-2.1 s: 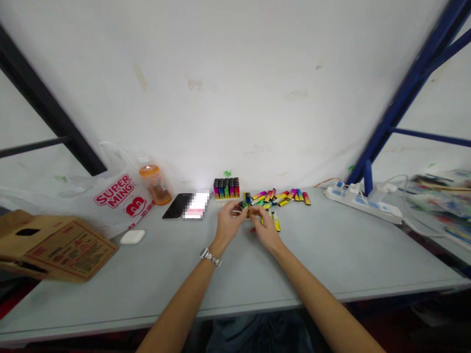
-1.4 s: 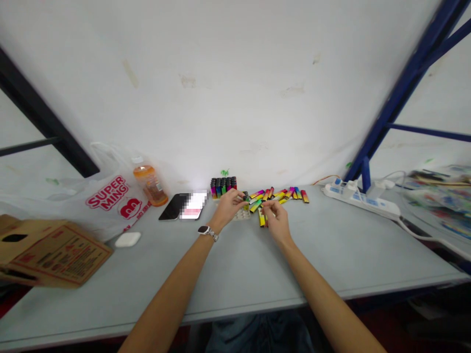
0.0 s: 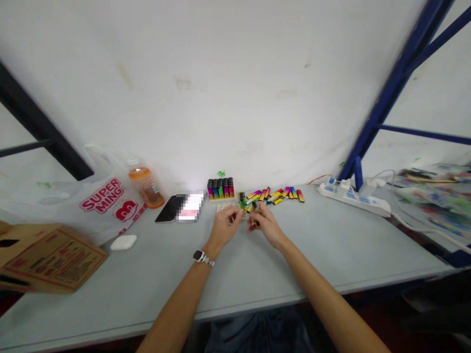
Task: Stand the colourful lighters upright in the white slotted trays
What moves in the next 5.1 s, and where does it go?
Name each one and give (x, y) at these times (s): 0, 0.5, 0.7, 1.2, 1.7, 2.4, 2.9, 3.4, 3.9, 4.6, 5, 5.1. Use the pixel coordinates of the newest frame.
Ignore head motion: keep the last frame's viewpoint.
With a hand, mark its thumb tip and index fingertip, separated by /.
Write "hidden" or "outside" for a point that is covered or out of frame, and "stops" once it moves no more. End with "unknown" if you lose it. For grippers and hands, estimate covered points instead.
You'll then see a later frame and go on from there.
yellow gradient lighter: (255, 213) (246, 214) (246, 215) (257, 212) (257, 211) (259, 211) (258, 211) (257, 212) (248, 214) (242, 209) stops
left hand: (243, 212)/(242, 219) (241, 213)/(241, 222) (242, 215)/(241, 224) (244, 218)/(242, 225) (245, 219)/(242, 224) (245, 219)/(242, 225) (245, 219)/(242, 225) (245, 217)/(244, 222) (249, 217)/(245, 215) (242, 208)/(240, 204) stops
right hand: (250, 215)/(254, 213) (246, 209)/(248, 224) (248, 212)/(249, 224) (253, 211)/(254, 223) (251, 210)/(254, 224) (254, 211)/(255, 224) (253, 212)/(255, 224) (251, 211)/(254, 224) (250, 227)/(252, 216) (257, 215)/(258, 207) stops

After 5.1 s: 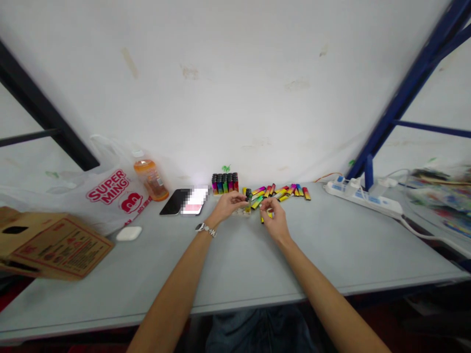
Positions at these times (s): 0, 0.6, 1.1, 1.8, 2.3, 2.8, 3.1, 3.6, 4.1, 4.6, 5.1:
yellow rainbow lighter: (270, 216) (270, 216) (270, 216) (270, 216) (271, 209) (255, 213) (256, 213) (263, 210) stops
left hand: (250, 204)/(247, 201) (243, 218)/(240, 196) (246, 218)/(239, 204) (247, 217)/(240, 202) (246, 205)/(246, 201) (244, 205)/(246, 207) (232, 200)/(236, 208) stops
right hand: (263, 211)/(261, 205) (248, 204)/(251, 182) (240, 199)/(243, 181) (263, 198)/(264, 193) (268, 214)/(274, 216) (251, 215)/(253, 210) (249, 217)/(250, 218) (256, 212)/(259, 224) stops

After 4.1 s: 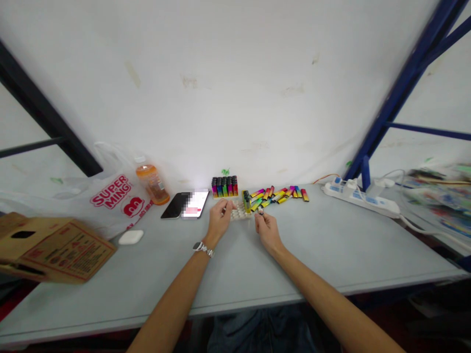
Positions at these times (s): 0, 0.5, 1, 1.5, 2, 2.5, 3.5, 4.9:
yellow rainbow lighter: (261, 212) (261, 212) (260, 211) (261, 212) (261, 212) (261, 212) (250, 213) hidden
left hand: (232, 201)/(235, 210) (232, 202)/(235, 210) (232, 202)/(235, 210) (233, 202)/(236, 210) (232, 202)/(235, 210) (234, 202)/(236, 210) (251, 219)/(248, 218) (244, 214)/(252, 201)
right hand: (255, 214)/(258, 224) (255, 213)/(258, 224) (254, 212)/(258, 226) (256, 216)/(258, 226) (255, 216)/(258, 226) (255, 215)/(257, 225) (250, 217)/(254, 217) (254, 209)/(254, 204)

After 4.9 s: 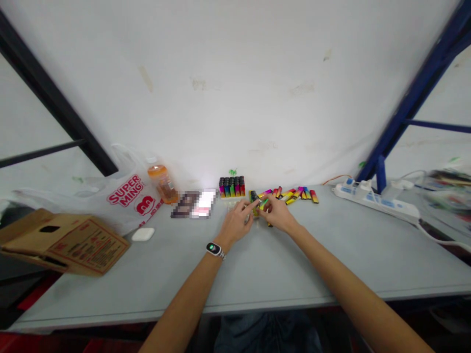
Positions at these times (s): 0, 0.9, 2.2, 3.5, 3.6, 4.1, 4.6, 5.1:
left hand: (252, 215)/(260, 201) (254, 218)/(257, 217) (237, 208)/(239, 207) stops
right hand: (261, 210)/(261, 204) (262, 220)/(264, 216) (275, 208)/(272, 223) (264, 212)/(271, 218) (263, 213)/(271, 219) (267, 215)/(270, 225) stops

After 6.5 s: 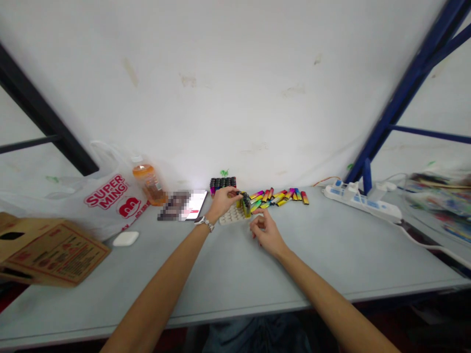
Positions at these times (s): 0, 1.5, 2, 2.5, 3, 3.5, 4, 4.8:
white slotted tray: (233, 215) (226, 213) (220, 215) (226, 214) (236, 213) stops
multicolour lighter: hidden (248, 196) (245, 199) (272, 195) (261, 215) (263, 218) stops
left hand: (243, 196)/(241, 193) (230, 225)/(226, 204) (227, 227)/(222, 207) (234, 224)/(228, 205) (240, 219)/(234, 200) (238, 221)/(230, 204) stops
right hand: (251, 225)/(254, 215) (251, 195)/(245, 192) (246, 203)/(244, 199) (266, 197)/(267, 197) (253, 210)/(255, 225) (257, 219)/(259, 230) stops

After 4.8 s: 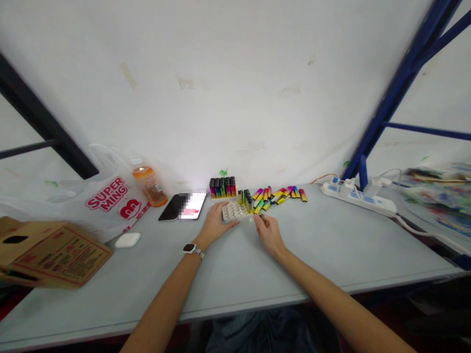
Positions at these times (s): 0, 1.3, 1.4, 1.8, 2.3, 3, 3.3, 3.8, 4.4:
multicolour lighter: (261, 217) (262, 218) (261, 217) (252, 225) (244, 211) (242, 202) (244, 204) (243, 200) (243, 200)
left hand: (238, 222)/(230, 204) (237, 221)/(230, 204) (237, 220)/(229, 203) (250, 227)/(248, 217) (240, 207)/(237, 205) (245, 197)/(241, 195) (245, 198)/(239, 196) (242, 200)/(240, 201) (254, 215)/(254, 217)
right hand: (255, 216)/(259, 228) (255, 217)/(258, 228) (254, 217)/(258, 228) (246, 231)/(249, 224) (248, 228)/(251, 212) (251, 228)/(251, 217) (251, 227)/(250, 218) (262, 219)/(260, 219) (279, 202)/(273, 197)

